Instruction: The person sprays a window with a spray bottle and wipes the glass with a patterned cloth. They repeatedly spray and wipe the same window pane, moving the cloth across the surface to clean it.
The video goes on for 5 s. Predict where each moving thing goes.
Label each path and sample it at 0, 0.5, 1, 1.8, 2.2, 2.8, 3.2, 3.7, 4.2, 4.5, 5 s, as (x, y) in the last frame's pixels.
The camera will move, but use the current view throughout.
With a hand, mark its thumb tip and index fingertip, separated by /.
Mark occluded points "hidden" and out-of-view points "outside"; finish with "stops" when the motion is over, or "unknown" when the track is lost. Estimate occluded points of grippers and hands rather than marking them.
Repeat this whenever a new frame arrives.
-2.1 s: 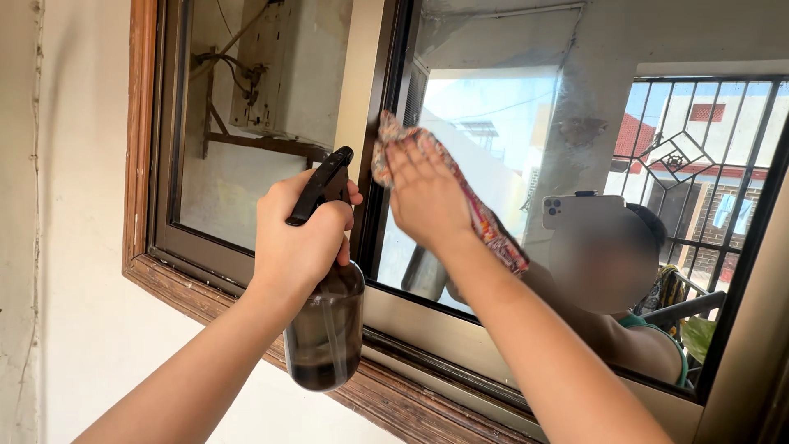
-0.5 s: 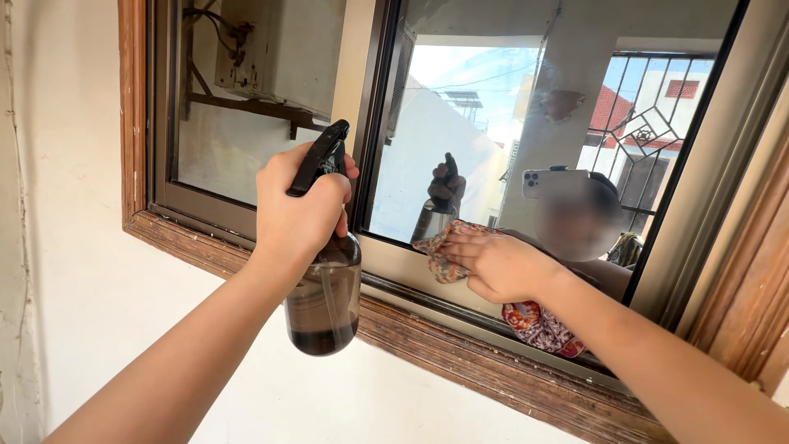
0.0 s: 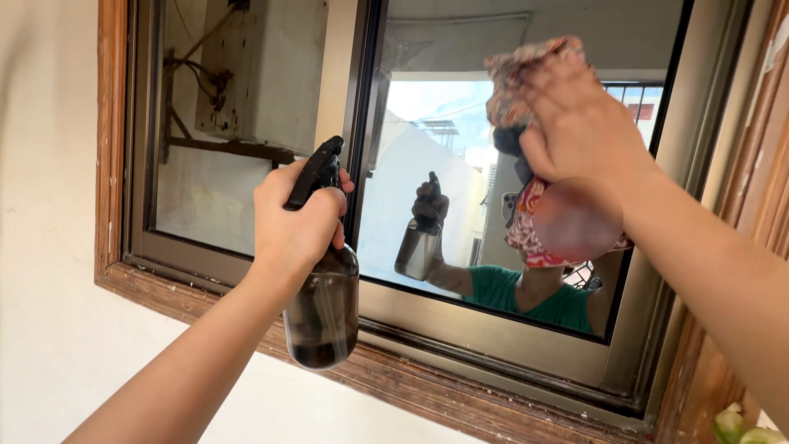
smoky spray bottle with black trigger: (322, 276) (322, 238) (314, 229) (309, 220) (303, 225) (295, 229) (301, 233) (296, 231) (306, 248) (299, 265) (290, 284)
red patterned cloth: (545, 154) (570, 87) (494, 96) (437, 120) (420, 165) (431, 215) (461, 140) (483, 96) (397, 173) (391, 216) (411, 266)
left hand: (331, 196)/(347, 189) (337, 155)/(349, 156) (322, 148)/(337, 146) (313, 147)/(328, 137) (310, 145)/(321, 142) (303, 144)/(318, 142) (312, 153)/(324, 149) (306, 156)/(318, 149) (314, 172)/(325, 168) (307, 184)/(318, 181) (301, 198)/(315, 197)
right hand: (536, 125)/(531, 90) (566, 23)/outside (481, 67)/(484, 21) (384, 90)/(383, 54) (362, 150)/(365, 122) (397, 206)/(372, 183) (443, 104)/(423, 70) (464, 39)/outside (362, 143)/(363, 104) (352, 199)/(353, 166) (366, 275)/(348, 261)

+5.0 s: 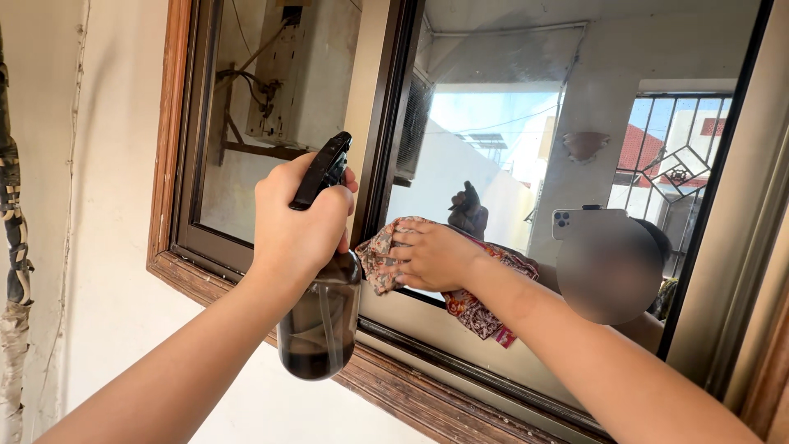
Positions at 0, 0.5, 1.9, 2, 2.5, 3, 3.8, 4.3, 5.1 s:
smoky spray bottle with black trigger: (320, 281) (321, 263) (315, 278) (310, 286) (295, 316) (310, 334) (315, 315) (209, 362) (158, 353)
red patterned cloth: (446, 274) (450, 229) (442, 263) (442, 279) (462, 313) (521, 345) (609, 236) (444, 213) (367, 238)
left hand: (338, 191)/(352, 191) (339, 179)/(353, 177) (334, 190)/(348, 190) (329, 199)/(344, 196) (313, 219)/(333, 216) (329, 232)/(349, 228) (329, 221)/(349, 218) (248, 257)/(264, 259) (189, 246)/(207, 245)
right hand: (398, 280)/(381, 264) (411, 202)/(400, 179) (394, 238)/(386, 209) (394, 255)/(382, 226) (419, 297)/(407, 268) (479, 322)/(465, 295) (533, 150)/(566, 170) (421, 113)/(443, 139) (322, 205)/(323, 171)

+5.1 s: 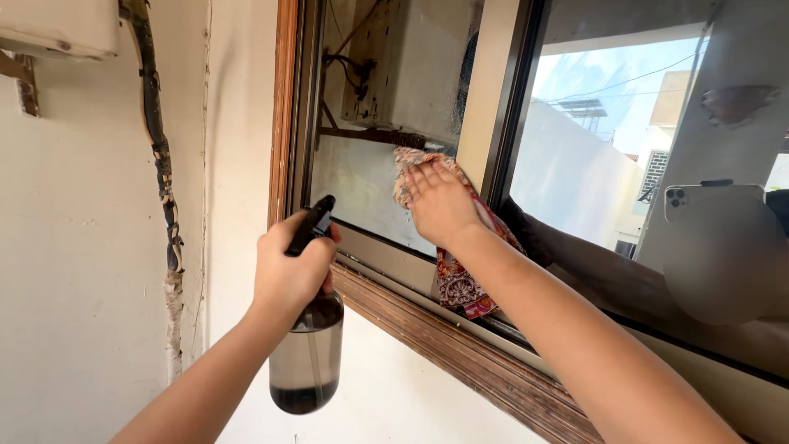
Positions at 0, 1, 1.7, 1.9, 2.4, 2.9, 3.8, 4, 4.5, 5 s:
smoky spray bottle with black trigger: (307, 323) (254, 288) (254, 283) (244, 287) (242, 279) (267, 271) (243, 274) (231, 277) (196, 295) (224, 377)
red patterned cloth: (454, 234) (432, 154) (392, 199) (382, 213) (384, 211) (439, 99) (366, 190) (359, 211) (367, 254) (382, 291)
left hand: (324, 244)/(335, 243) (258, 203)/(273, 199) (255, 210)/(270, 205) (246, 213)/(261, 208) (242, 204)/(257, 199) (264, 198)/(277, 194) (245, 209)/(257, 204) (232, 210)/(244, 212) (202, 223)/(218, 217) (242, 300)/(263, 282)
right hand: (413, 204)/(413, 173) (426, 109)/(426, 78) (360, 180)/(361, 156) (348, 206)/(348, 185) (375, 175)/(371, 154) (426, 61)/(435, 25) (347, 170)/(344, 148) (339, 197)/(337, 179) (331, 208)/(345, 212) (400, 216)/(387, 234)

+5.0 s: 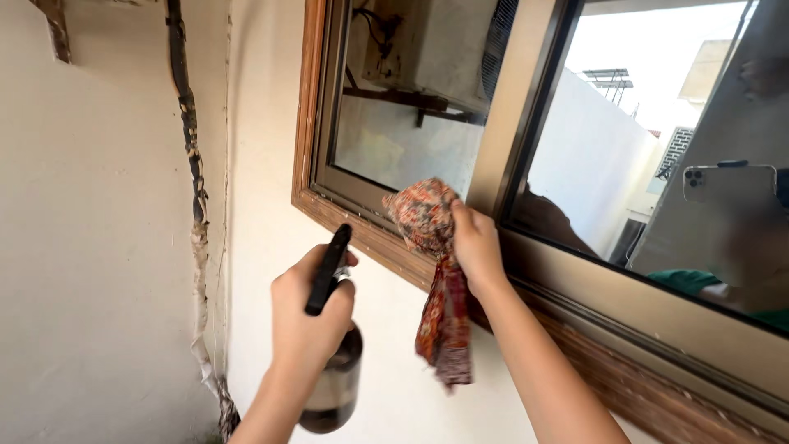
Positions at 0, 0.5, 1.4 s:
smoky spray bottle with black trigger: (329, 345) (354, 431) outside
red patterned cloth: (438, 269) (458, 346) outside
left hand: (338, 282)/(352, 266) (360, 362)/(378, 331) outside/(455, 438)
right hand: (458, 201)/(442, 216) (513, 270)/(479, 262) (622, 435)/(563, 401)

